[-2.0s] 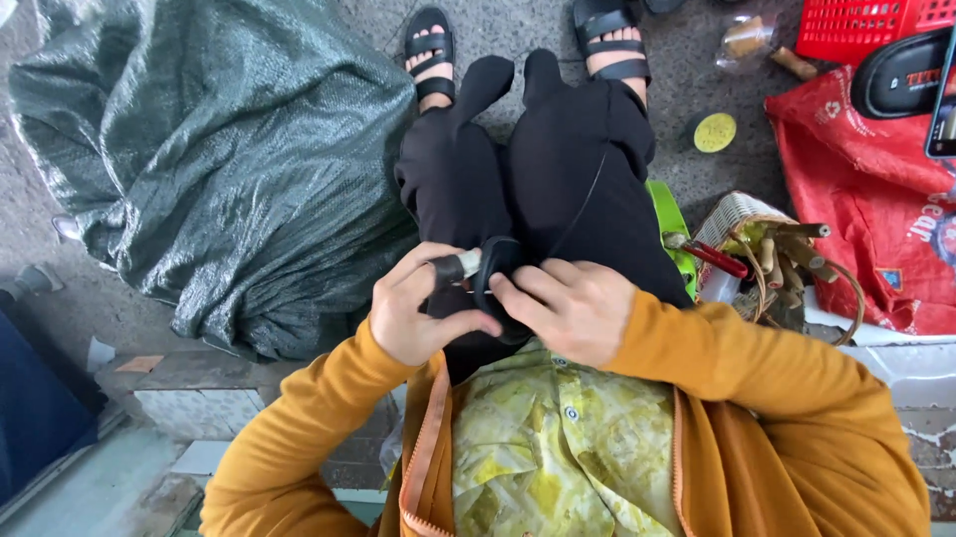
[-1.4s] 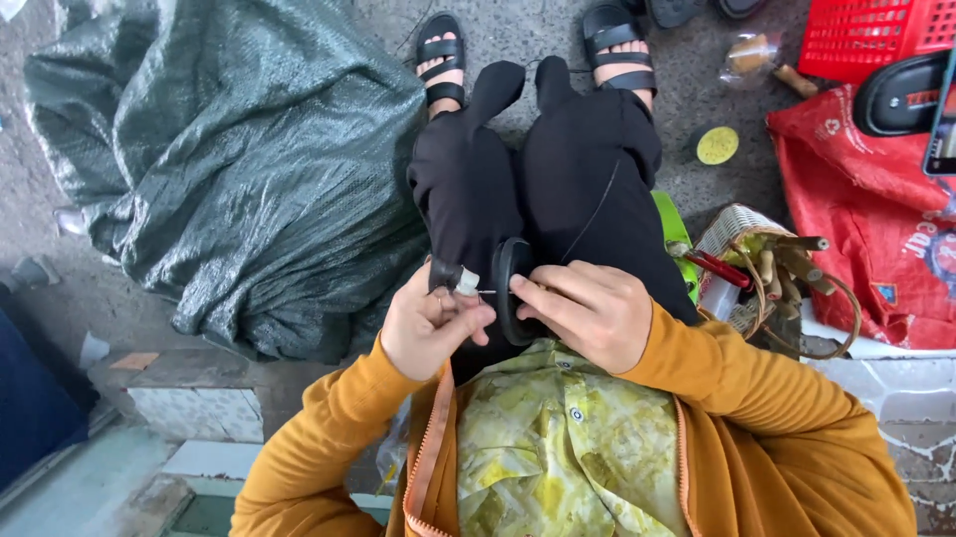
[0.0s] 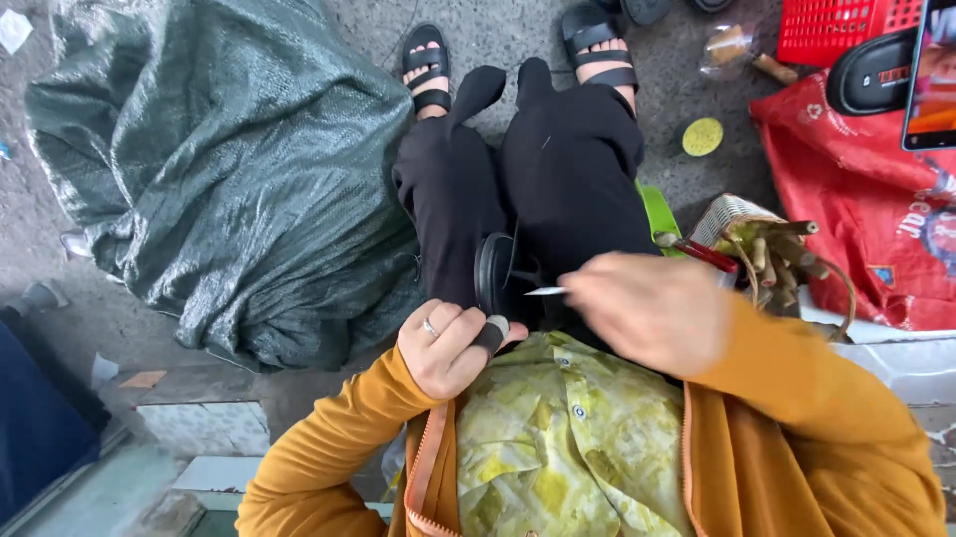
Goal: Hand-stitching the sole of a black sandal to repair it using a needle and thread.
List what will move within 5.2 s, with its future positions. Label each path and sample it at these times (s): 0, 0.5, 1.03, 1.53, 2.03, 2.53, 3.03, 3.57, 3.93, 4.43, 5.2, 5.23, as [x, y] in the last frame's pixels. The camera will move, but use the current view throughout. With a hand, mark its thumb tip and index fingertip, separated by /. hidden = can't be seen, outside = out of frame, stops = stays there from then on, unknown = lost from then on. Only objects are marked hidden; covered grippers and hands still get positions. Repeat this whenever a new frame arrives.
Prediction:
black thong sandal: [500, 274] [500, 274] [500, 274] [500, 274] [500, 274] [500, 274] [500, 274] [491, 284] [493, 288] [480, 287] [490, 283] [490, 283]
wooden-handled stitching awl: [550, 291] [532, 289] [544, 314] [532, 283] [556, 294] [579, 304] [536, 291] [490, 277] [490, 282] [482, 276] hidden hidden
thin black thread: [514, 251] [532, 204] [553, 188] [539, 188] [573, 263] [519, 305] [578, 262] [576, 213] [576, 213] [552, 225] [562, 228] [564, 224]
left hand: [521, 320]/[489, 333] [495, 323]/[484, 342] [493, 323]/[469, 331] [485, 331]/[448, 358] [435, 317]/[455, 335] [417, 285]/[454, 301] [331, 143]/[306, 163] [497, 304]/[466, 246] [490, 314]/[476, 253] [483, 333]/[448, 323] [504, 300]/[474, 301] [503, 303]/[476, 311]
right hand: [609, 288]/[592, 271] [553, 295]/[542, 280] [565, 317]/[553, 314] [556, 282]/[550, 277] [954, 65]/[936, 67] [550, 310]/[534, 292] [663, 260]/[659, 187] [534, 281]/[491, 271] [535, 290]/[486, 269] [512, 298]/[499, 274] [606, 284]/[545, 262] [613, 278]/[552, 260]

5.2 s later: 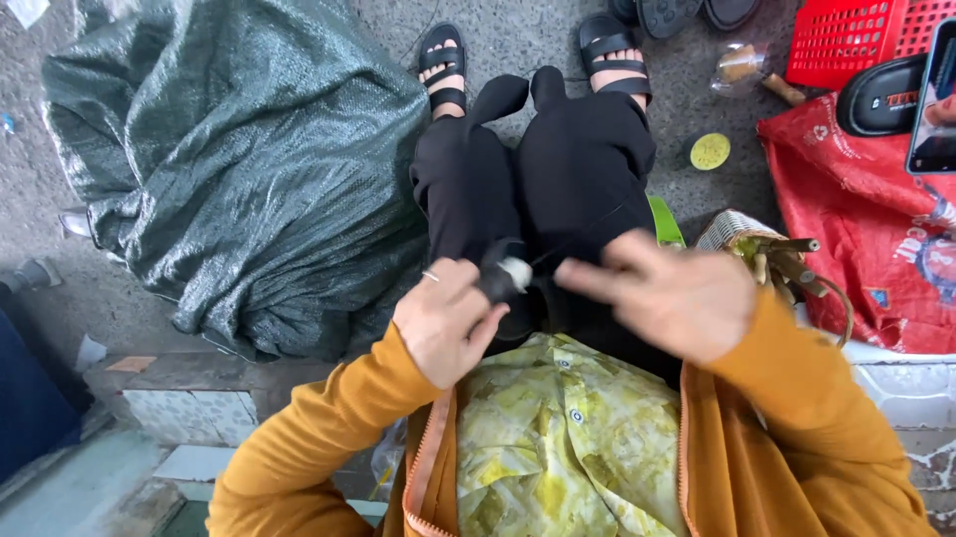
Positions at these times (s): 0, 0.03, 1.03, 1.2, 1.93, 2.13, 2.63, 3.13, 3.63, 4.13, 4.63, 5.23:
black thong sandal: [509, 283] [509, 283] [509, 283] [509, 283] [509, 283] [509, 283] [517, 300] [468, 310] [481, 252] [475, 261] [521, 272] [535, 252]
wooden-handled stitching awl: hidden hidden hidden [570, 271] [547, 290] [540, 296] [576, 293] [561, 247] [560, 251] [558, 254] [819, 234] [549, 309]
thin black thread: [575, 236] [577, 232] [563, 241] [568, 242] [575, 245] [593, 224] hidden hidden hidden hidden [619, 218] [633, 242]
left hand: [512, 304]/[481, 304] [510, 307]/[483, 314] [495, 318]/[487, 329] [505, 319]/[486, 328] [503, 319]/[457, 265] [485, 303]/[464, 321] [359, 214]/[408, 241] [447, 312]/[429, 238] [294, 180]/[375, 160] [423, 260]/[360, 187] [508, 327]/[481, 272] [517, 313]/[484, 262]
right hand: [612, 293]/[553, 268] [619, 288]/[560, 267] [847, 230]/[854, 226] [657, 258]/[637, 235] outside [555, 316]/[534, 263] [550, 311]/[536, 304] [525, 286]/[516, 209] [535, 198]/[528, 207] [527, 200]/[524, 193] [750, 229]/[788, 145] [543, 319]/[493, 305]

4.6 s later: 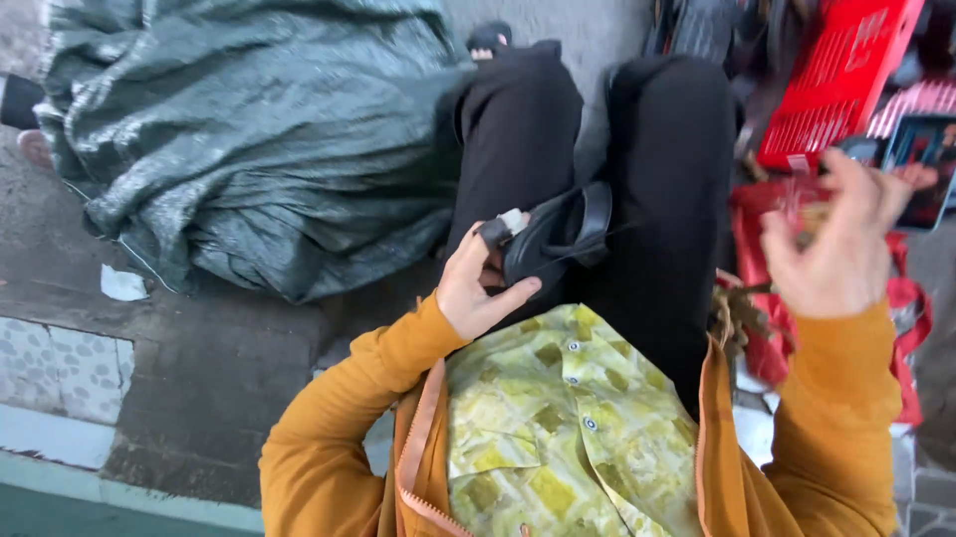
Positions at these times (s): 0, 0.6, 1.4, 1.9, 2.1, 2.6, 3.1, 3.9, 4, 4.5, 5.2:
black thong sandal: [553, 239] [559, 234] [568, 241] [576, 242] [568, 243] [553, 249] [553, 249] [553, 249] [553, 249] [548, 248] [543, 252]
wooden-handled stitching awl: [807, 231] [582, 266] [580, 293] [542, 279] [530, 281] [555, 283] [580, 286] [615, 309] [619, 312] [584, 290] [582, 278]
thin black thread: [627, 228] [644, 242] [644, 242] [634, 245] [637, 246] [634, 242] [647, 238] [645, 245] [679, 249] [653, 251] [648, 241]
left hand: [529, 288]/[522, 225] [530, 287]/[511, 233] [538, 300]/[531, 233] [534, 335]/[531, 320] [515, 289]/[516, 269] [548, 292]/[511, 311] [565, 294]/[542, 321] [545, 307]/[503, 300] [528, 299]/[511, 329] [532, 302]/[480, 291] [526, 304]/[514, 264]
right hand: [750, 230]/[794, 156] [573, 276]/[534, 249] [576, 288]/[529, 266] [566, 291]/[559, 264] [559, 289]/[550, 270] [645, 287]/[582, 268] [603, 285]/[592, 281] [624, 304]/[600, 265] [590, 325]/[570, 281] [564, 291]/[556, 297] [581, 290]/[538, 274]

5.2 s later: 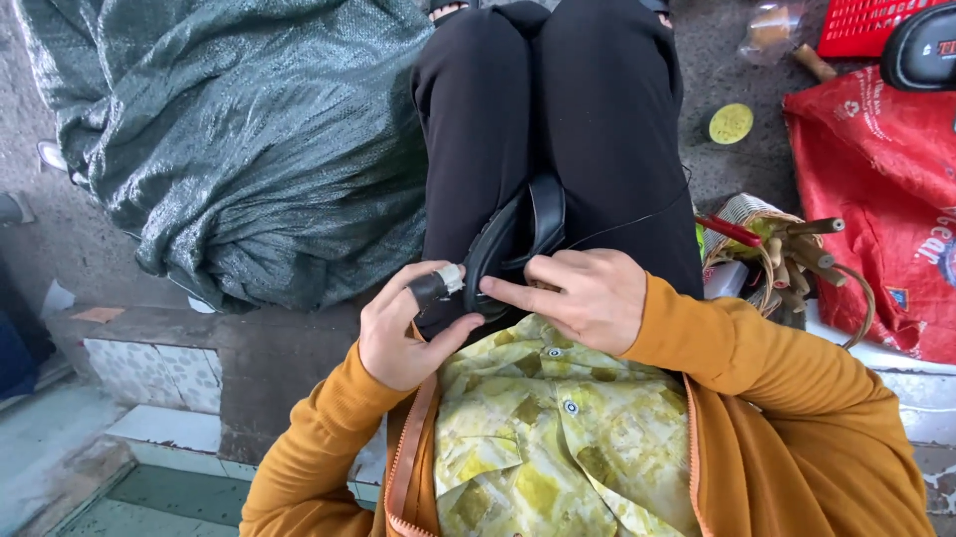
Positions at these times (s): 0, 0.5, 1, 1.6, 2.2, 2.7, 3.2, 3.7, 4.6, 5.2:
black thong sandal: [515, 239] [512, 237] [528, 233] [515, 240] [526, 243] [526, 243] [527, 240] [528, 239] [531, 200] [523, 220]
wooden-handled stitching awl: [538, 282] [533, 285] [485, 299] hidden hidden [555, 309] [553, 302] hidden hidden [505, 293]
thin black thread: [620, 225] [620, 225] [610, 237] [646, 227] [422, 281] [479, 261] [535, 242] [591, 222] hidden hidden
left hand: [485, 313]/[460, 275] [480, 312]/[461, 276] [481, 325]/[447, 319] [467, 325]/[445, 280] [496, 334]/[491, 347] [483, 320]/[467, 333] [502, 313]/[452, 306] [521, 338]/[483, 271] [510, 328]/[484, 284] [497, 304]/[497, 294]
right hand: [538, 296]/[487, 284] [533, 298]/[477, 285] [513, 312]/[505, 286] [536, 306]/[502, 285] [582, 328]/[561, 311] [560, 335]/[529, 277] [526, 308]/[521, 307] [571, 314]/[519, 289] [516, 321]/[503, 308] [529, 308]/[522, 285]

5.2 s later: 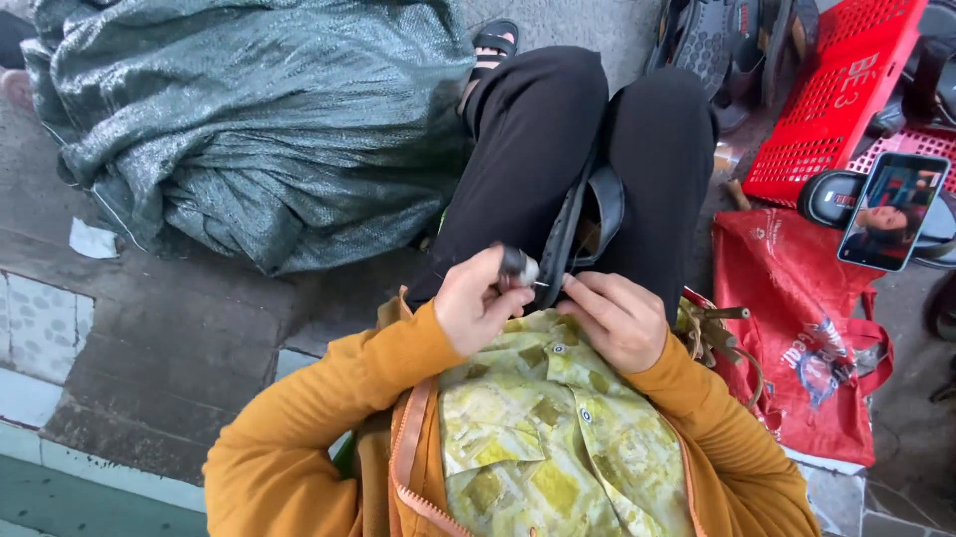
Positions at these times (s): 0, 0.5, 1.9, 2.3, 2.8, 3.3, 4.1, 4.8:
black thong sandal: [580, 221] [612, 218] stops
wooden-handled stitching awl: [542, 283] hidden [720, 269] [621, 310] [611, 324] [612, 315] [612, 299] [658, 279]
thin black thread: hidden hidden [644, 287] [668, 290] [699, 294] [704, 286] [713, 271] hidden
left hand: [528, 294]/[531, 284] [558, 298]/[524, 288] [554, 306]/[548, 303] [548, 312]/[559, 299] [562, 335]/[562, 323] [589, 348]/[599, 310] [460, 261]/[508, 288] [508, 292]/[477, 221]
right hand: [560, 303]/[563, 278] [608, 310]/[570, 275] [719, 287]/[729, 295] [606, 313]/[602, 275] [592, 330]/[594, 332] [642, 372]/[638, 367] [584, 300]/[576, 293] [619, 267]/[625, 239]

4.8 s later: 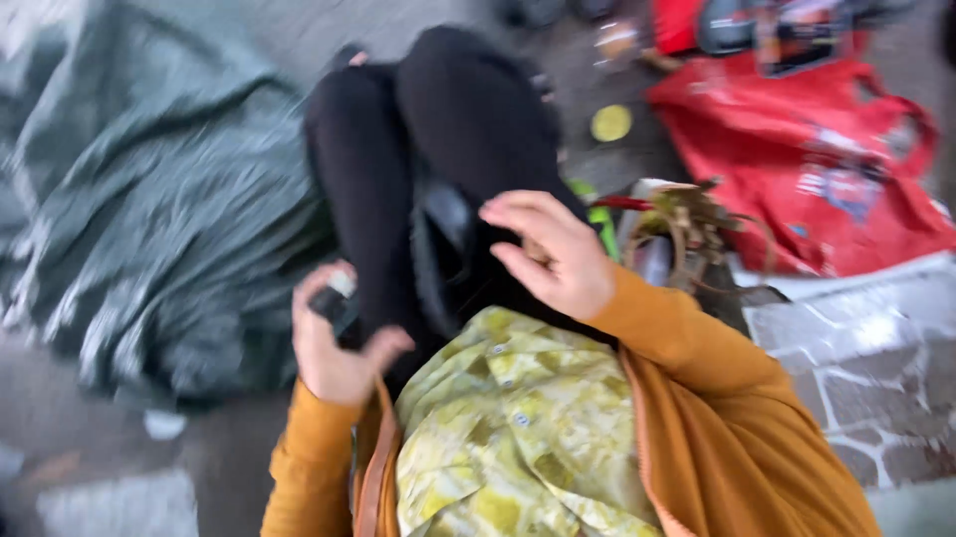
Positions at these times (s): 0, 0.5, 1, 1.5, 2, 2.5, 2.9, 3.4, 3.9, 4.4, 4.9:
black thong sandal: [445, 246] [401, 259] [395, 275] [405, 207] [417, 202] [422, 202] [423, 202] [410, 210] [407, 230] [408, 242] [406, 241]
wooden-handled stitching awl: [535, 251] [504, 278] [473, 299] [493, 243] [512, 281] [480, 294] [475, 293] [493, 290] [510, 288] [465, 308] hidden
left hand: [417, 328]/[361, 280] [358, 294]/[320, 244] [329, 269]/[353, 250] [404, 277]/[398, 229] [447, 309]/[403, 244] [443, 320]/[421, 292] [440, 319]/[415, 283] [473, 324]/[441, 283] [467, 333]/[412, 276] [467, 340]/[456, 318] [485, 320]/[450, 311]
right hand: [496, 258]/[480, 233] [475, 295]/[443, 247] [445, 303]/[410, 255] [448, 253]/[430, 214] [489, 293]/[492, 224] [477, 304]/[434, 296] [475, 302]/[429, 297] [500, 307]/[444, 303] [508, 303]/[487, 273] [499, 312]/[474, 300] [511, 317]/[467, 304]

